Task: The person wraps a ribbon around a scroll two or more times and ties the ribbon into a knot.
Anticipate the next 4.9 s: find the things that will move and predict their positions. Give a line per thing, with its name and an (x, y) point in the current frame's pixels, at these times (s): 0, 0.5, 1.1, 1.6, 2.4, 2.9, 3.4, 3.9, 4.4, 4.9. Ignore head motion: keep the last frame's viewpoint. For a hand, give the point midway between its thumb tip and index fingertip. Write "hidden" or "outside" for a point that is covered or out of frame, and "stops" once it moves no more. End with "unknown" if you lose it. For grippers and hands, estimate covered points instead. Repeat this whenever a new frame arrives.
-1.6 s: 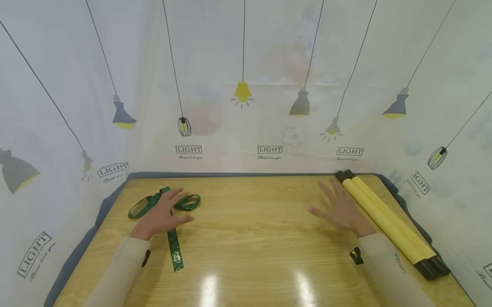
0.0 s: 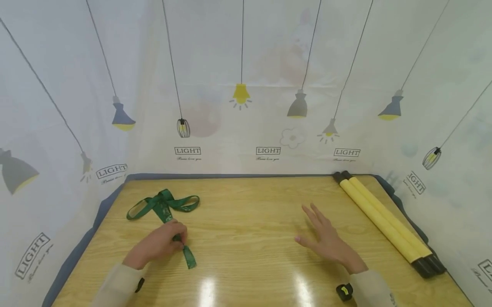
green patterned ribbon: (164, 205) (165, 208) (170, 217) (179, 220) (179, 222) (177, 224) (182, 225) (224, 233) (217, 233) (208, 233)
left hand: (188, 240) (204, 234) (229, 229) (251, 232) (247, 236) (240, 234) (231, 233) (222, 233) (212, 233) (203, 232)
right hand: (297, 217) (292, 216) (275, 216) (260, 223) (263, 232) (268, 230) (276, 226) (286, 223) (295, 220) (303, 218)

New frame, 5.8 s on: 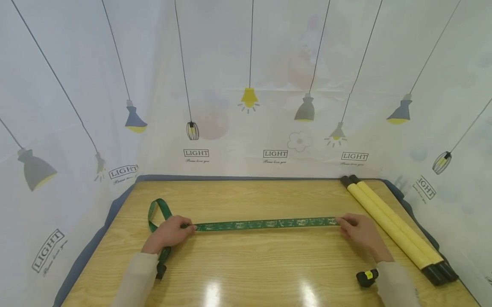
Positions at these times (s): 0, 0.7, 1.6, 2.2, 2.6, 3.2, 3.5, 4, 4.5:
yellow scroll with black end caps: (392, 223) (392, 223) (392, 223) (392, 223) (386, 222) (382, 218) (373, 218) (334, 219) (294, 222)
right hand: (332, 218) (340, 226) (344, 205) (371, 202) (372, 207) (370, 205) (361, 205) (325, 207) (288, 208)

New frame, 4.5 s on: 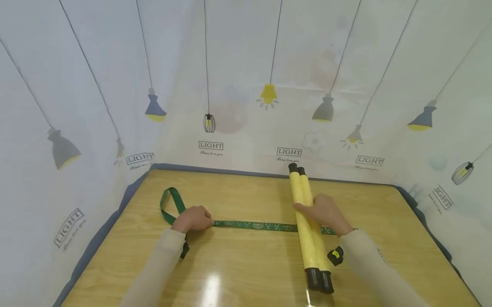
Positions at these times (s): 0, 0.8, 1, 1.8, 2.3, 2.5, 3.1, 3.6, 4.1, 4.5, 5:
green patterned ribbon: (223, 223) (222, 223) (222, 223) (223, 224) (223, 229) (222, 229) (225, 231) (229, 226) (231, 231) (238, 229) (246, 227)
yellow scroll with black end caps: (307, 221) (271, 230) stops
left hand: (212, 220) (213, 221) (215, 220) (213, 222) (213, 224) (210, 224) (212, 230) (212, 225) (207, 231) (198, 232) (192, 219)
right hand: (300, 206) (264, 215) (264, 214) (273, 212) (298, 211) (305, 216) (308, 228) (311, 224) (319, 218) (333, 214) (353, 212)

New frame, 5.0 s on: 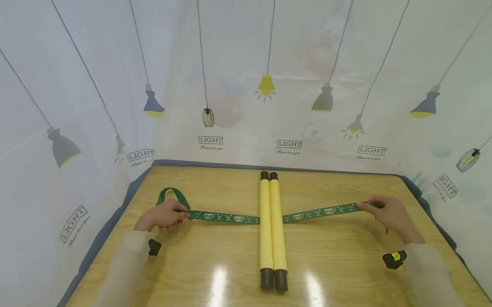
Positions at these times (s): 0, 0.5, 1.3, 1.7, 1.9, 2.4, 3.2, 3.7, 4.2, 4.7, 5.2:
green patterned ribbon: (248, 220) (254, 219) (256, 219) (257, 219) (257, 219) (257, 219) (257, 219) (257, 219) (258, 216) (258, 214) (258, 220)
left hand: (193, 214) (176, 212) (138, 209) (140, 210) (155, 201) (204, 212) (223, 219) (224, 219) (232, 200) (241, 188) (253, 193)
right hand: (355, 204) (383, 200) (406, 203) (407, 209) (400, 204) (350, 210) (330, 221) (325, 218) (320, 201) (312, 186) (296, 189)

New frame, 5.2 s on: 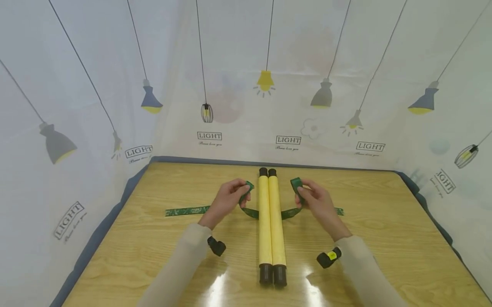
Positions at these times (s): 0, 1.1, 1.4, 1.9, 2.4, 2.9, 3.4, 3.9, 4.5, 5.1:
green patterned ribbon: (256, 214) (269, 190) (269, 191) (271, 193) (270, 192) (272, 195) (270, 196) (270, 197) (268, 192) (269, 197)
left hand: (251, 187) (270, 195) (269, 196) (267, 192) (264, 182) (266, 193) (263, 194) (252, 187) (239, 188) (220, 192)
right hand: (294, 183) (270, 188) (269, 195) (275, 196) (274, 197) (278, 195) (279, 197) (285, 199) (304, 194) (327, 191)

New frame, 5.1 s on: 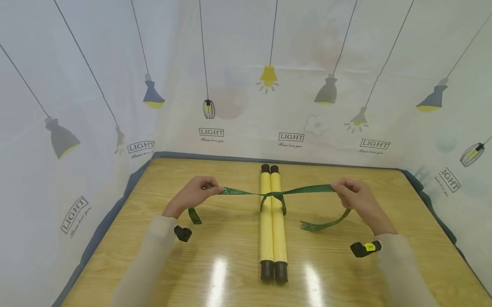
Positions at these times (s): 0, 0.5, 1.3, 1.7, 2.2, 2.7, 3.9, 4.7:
green patterned ribbon: (273, 194) (273, 198) (272, 206) stops
left hand: (224, 189) (214, 189) (198, 200) (196, 205) (180, 203) (164, 205) (236, 211) (239, 212)
right hand: (331, 188) (339, 195) (343, 205) (342, 208) (365, 206) (386, 207) (380, 214) (379, 212)

